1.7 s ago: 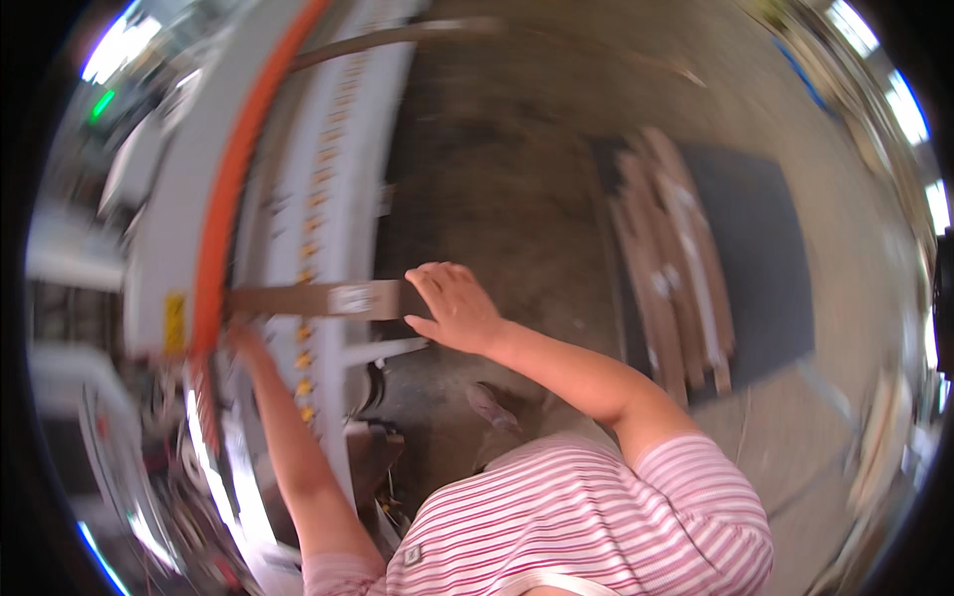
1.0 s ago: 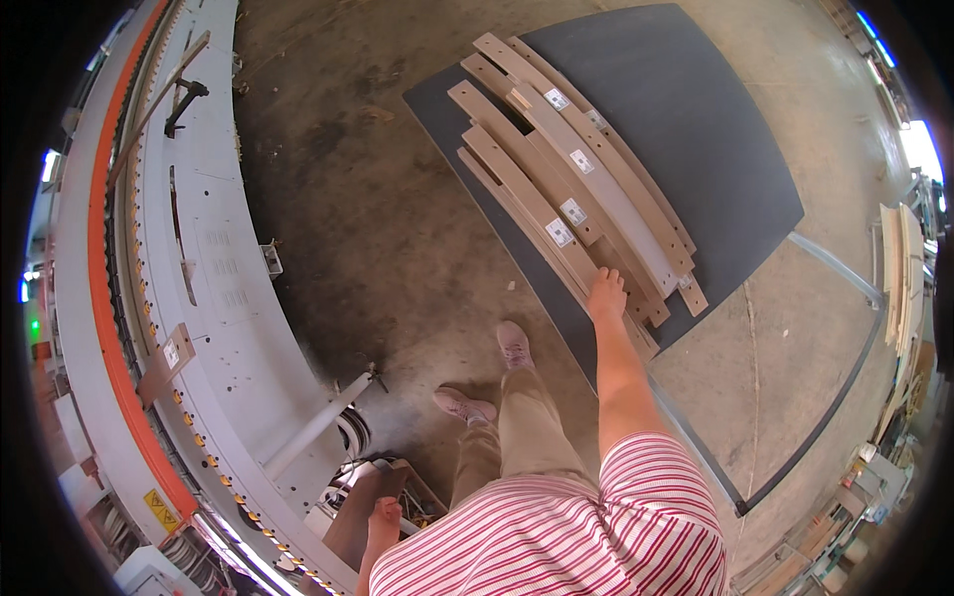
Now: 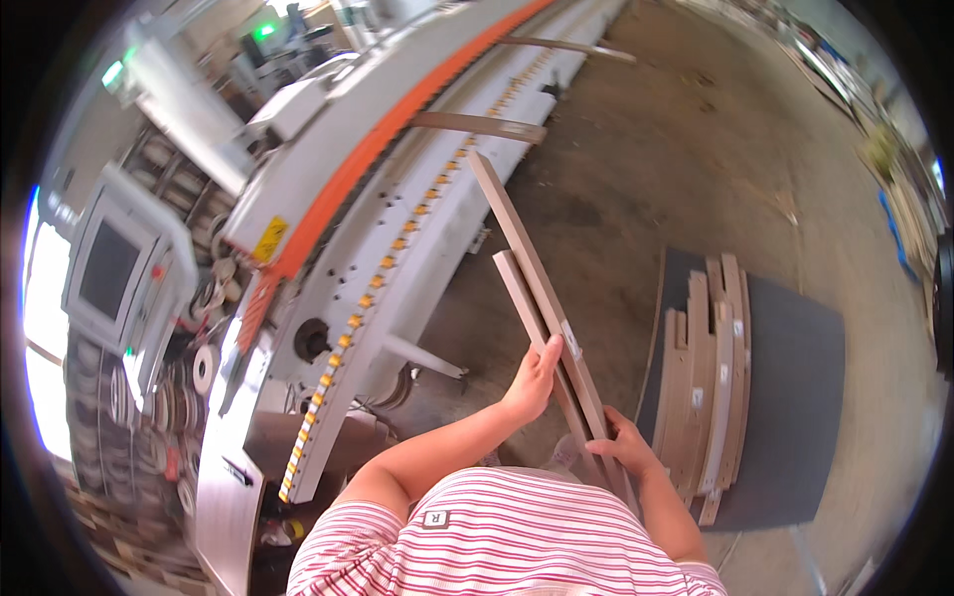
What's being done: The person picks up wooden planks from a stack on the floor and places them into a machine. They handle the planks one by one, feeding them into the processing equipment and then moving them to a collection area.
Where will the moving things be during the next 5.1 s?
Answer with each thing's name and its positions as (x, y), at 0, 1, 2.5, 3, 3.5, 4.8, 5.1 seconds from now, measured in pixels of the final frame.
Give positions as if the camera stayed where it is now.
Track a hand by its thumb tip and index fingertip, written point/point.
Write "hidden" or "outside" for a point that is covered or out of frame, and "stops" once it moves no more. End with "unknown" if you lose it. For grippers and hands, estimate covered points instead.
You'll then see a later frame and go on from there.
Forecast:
short wooden plank with label and hole: (550, 358) (396, 348) (419, 298) (458, 95) stops
long wooden plank with label: (563, 325) (423, 310) (393, 256) (386, 353) (362, 357) (402, 318) (416, 79)
left hand: (554, 340)/(564, 338) (302, 325)/(323, 314) (331, 272)/(349, 272) (345, 326)/(358, 322) (311, 315)/(323, 313) (305, 295)/(315, 288) (371, 394)/(363, 380)
right hand: (591, 449)/(589, 415) (515, 449)/(522, 415) (463, 377)/(467, 343) (500, 423)/(506, 390) (451, 421)/(464, 392) (454, 376)/(456, 352) (547, 428)/(559, 414)

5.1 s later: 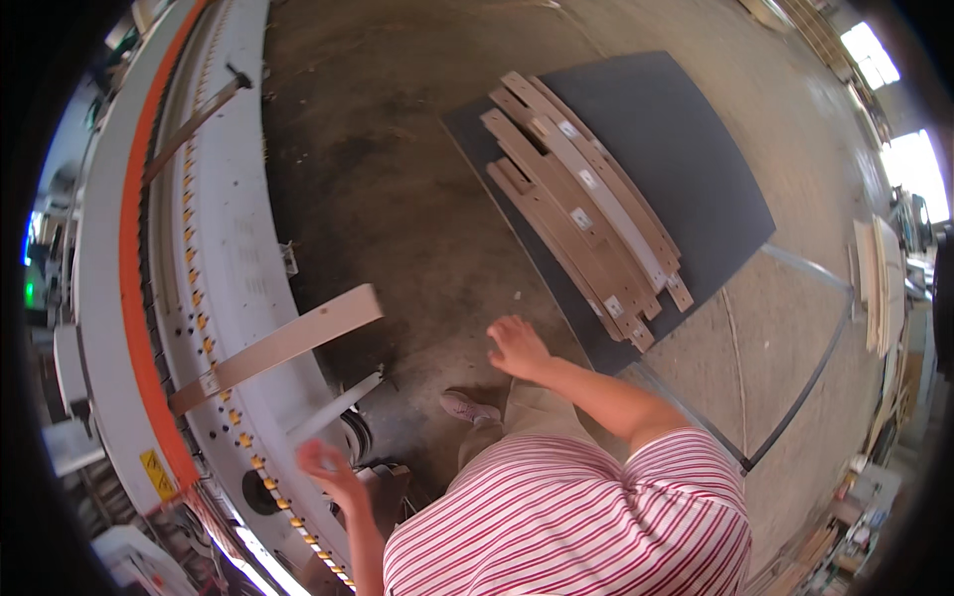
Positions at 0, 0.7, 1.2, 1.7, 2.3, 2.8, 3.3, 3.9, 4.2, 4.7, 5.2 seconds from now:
long narrow wooden plank: hidden (532, 234) (532, 234) (526, 263) (373, 361) (313, 489) (287, 508) (267, 535) (247, 543) (206, 485) (98, 492)
medium wooden plank with hole: hidden (567, 260) (565, 264) (539, 266) (442, 357) (399, 418) (355, 450) (344, 464) (341, 464) (296, 381) (294, 445)
left hand: (328, 453)/(312, 447) (420, 465)/(420, 458) (428, 458)/(426, 455) (433, 438)/(431, 437) (349, 364)/(367, 338) (275, 486)/(274, 453) (243, 481)/(245, 460) (233, 482)/(240, 465) (231, 477)/(239, 461) (205, 423)/(217, 407) (276, 464)/(282, 451)
right hand: (494, 354)/(493, 333) (574, 310)/(589, 282) (576, 304)/(590, 273) (567, 319)/(567, 305) (538, 391)/(529, 348) (497, 423)/(470, 375) (434, 449)/(397, 413) (413, 462)/(380, 434) (408, 459)/(373, 430) (364, 380)/(327, 349) (375, 448)/(338, 417)

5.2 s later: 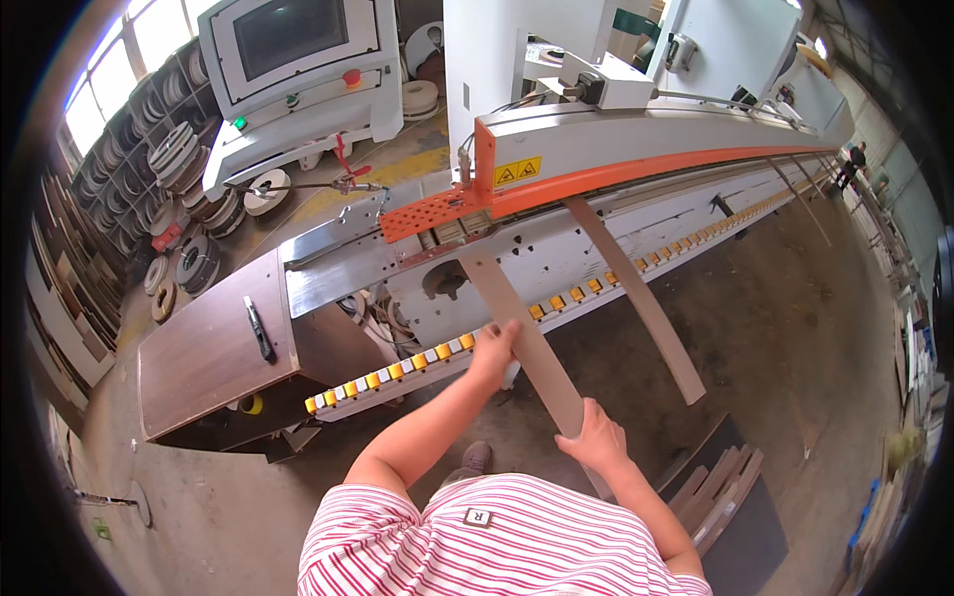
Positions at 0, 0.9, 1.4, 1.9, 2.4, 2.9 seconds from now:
medium wooden plank with hole: (526, 340) (485, 321) (513, 309) (550, 278) stops
left hand: (515, 321)/(519, 326) (451, 254)/(450, 273) (477, 246)/(477, 263) (511, 271)/(507, 259) (468, 441)/(476, 433) (509, 464)/(504, 457)
right hand: (560, 436)/(587, 403) (516, 421)/(542, 376) (547, 405)/(571, 360) (612, 438)/(631, 430) (576, 567)/(581, 574) (541, 584)/(558, 594)

